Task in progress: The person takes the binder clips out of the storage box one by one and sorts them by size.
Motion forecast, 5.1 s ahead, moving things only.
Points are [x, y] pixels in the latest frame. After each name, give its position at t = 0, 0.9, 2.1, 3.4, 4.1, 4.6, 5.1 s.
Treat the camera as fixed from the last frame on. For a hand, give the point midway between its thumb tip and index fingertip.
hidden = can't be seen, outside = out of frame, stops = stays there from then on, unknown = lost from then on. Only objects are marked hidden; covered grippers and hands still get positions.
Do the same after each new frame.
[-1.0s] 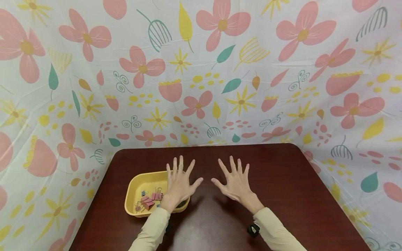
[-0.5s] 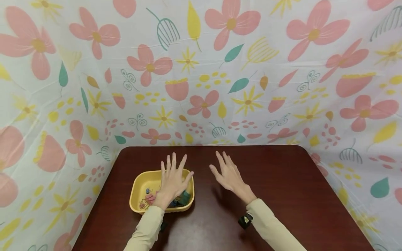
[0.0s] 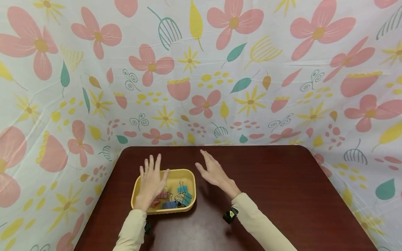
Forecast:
medium pink binder clip: [163, 195] [163, 195] [163, 190] [192, 168] [211, 186] [209, 192] [210, 194]
left hand: [170, 162] [146, 177] stops
right hand: [205, 157] [175, 173] [170, 181] [198, 159] [216, 177] [215, 184] [212, 175]

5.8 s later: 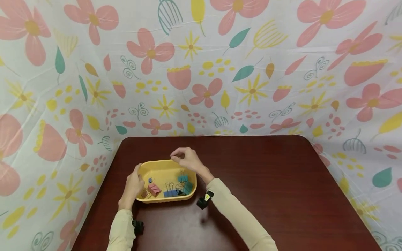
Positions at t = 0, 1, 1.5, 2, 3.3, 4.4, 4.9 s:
large pink binder clip: [154, 190] [154, 190] [152, 192] [153, 189] [185, 160] [210, 164] [210, 164]
right hand: [177, 158] [154, 185] [154, 190] [156, 190] [190, 150] [214, 154] [215, 154]

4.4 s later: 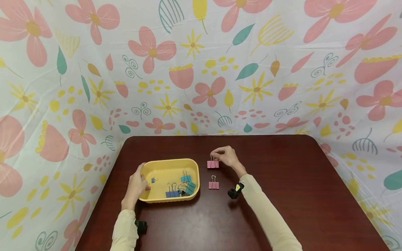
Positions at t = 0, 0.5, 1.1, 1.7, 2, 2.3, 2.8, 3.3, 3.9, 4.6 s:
large blue binder clip: [172, 194] [172, 194] [172, 194] [172, 194] [172, 194] [172, 193] [170, 185] [179, 167] [197, 155] [225, 156]
right hand: [218, 154] [218, 154] [202, 149] [182, 171] [179, 179] [178, 183] [177, 175] [188, 157] [206, 145] [234, 146]

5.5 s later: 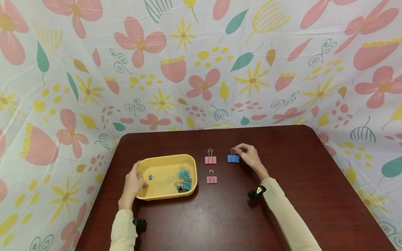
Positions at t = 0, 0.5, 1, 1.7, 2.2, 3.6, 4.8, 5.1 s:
large teal binder clip: [187, 184] [187, 184] [187, 184] [187, 184] [187, 184] [181, 172] [224, 151] [234, 150]
right hand: [242, 149] [245, 144] [236, 133] [200, 145] [187, 165] [188, 162] [233, 141] [244, 140]

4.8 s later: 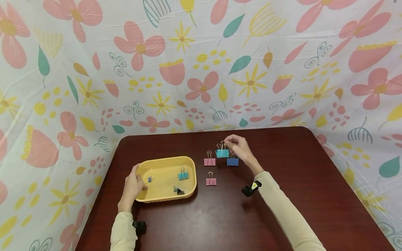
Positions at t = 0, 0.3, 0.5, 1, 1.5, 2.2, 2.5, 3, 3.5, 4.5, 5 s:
large teal binder clip: [222, 153] [232, 152] [240, 152] [252, 157] stops
right hand: [232, 142] [242, 141] [249, 141] [261, 147] [265, 150] [265, 146] [260, 142] [238, 139] [220, 144] [187, 160] [185, 164]

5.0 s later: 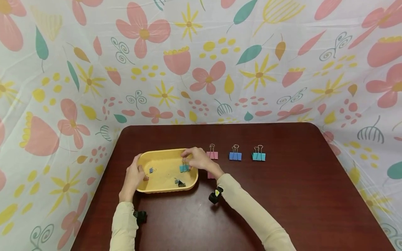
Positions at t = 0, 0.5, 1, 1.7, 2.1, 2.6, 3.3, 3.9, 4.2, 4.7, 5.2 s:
medium teal binder clip: [185, 168] [185, 169] [186, 170] [186, 164] [199, 158] [224, 158] [236, 170] [236, 172] stops
right hand: [188, 158] [189, 160] [191, 162] [192, 154] [205, 148] [229, 148] [242, 160] [242, 164] [241, 164] [231, 147] [204, 151]

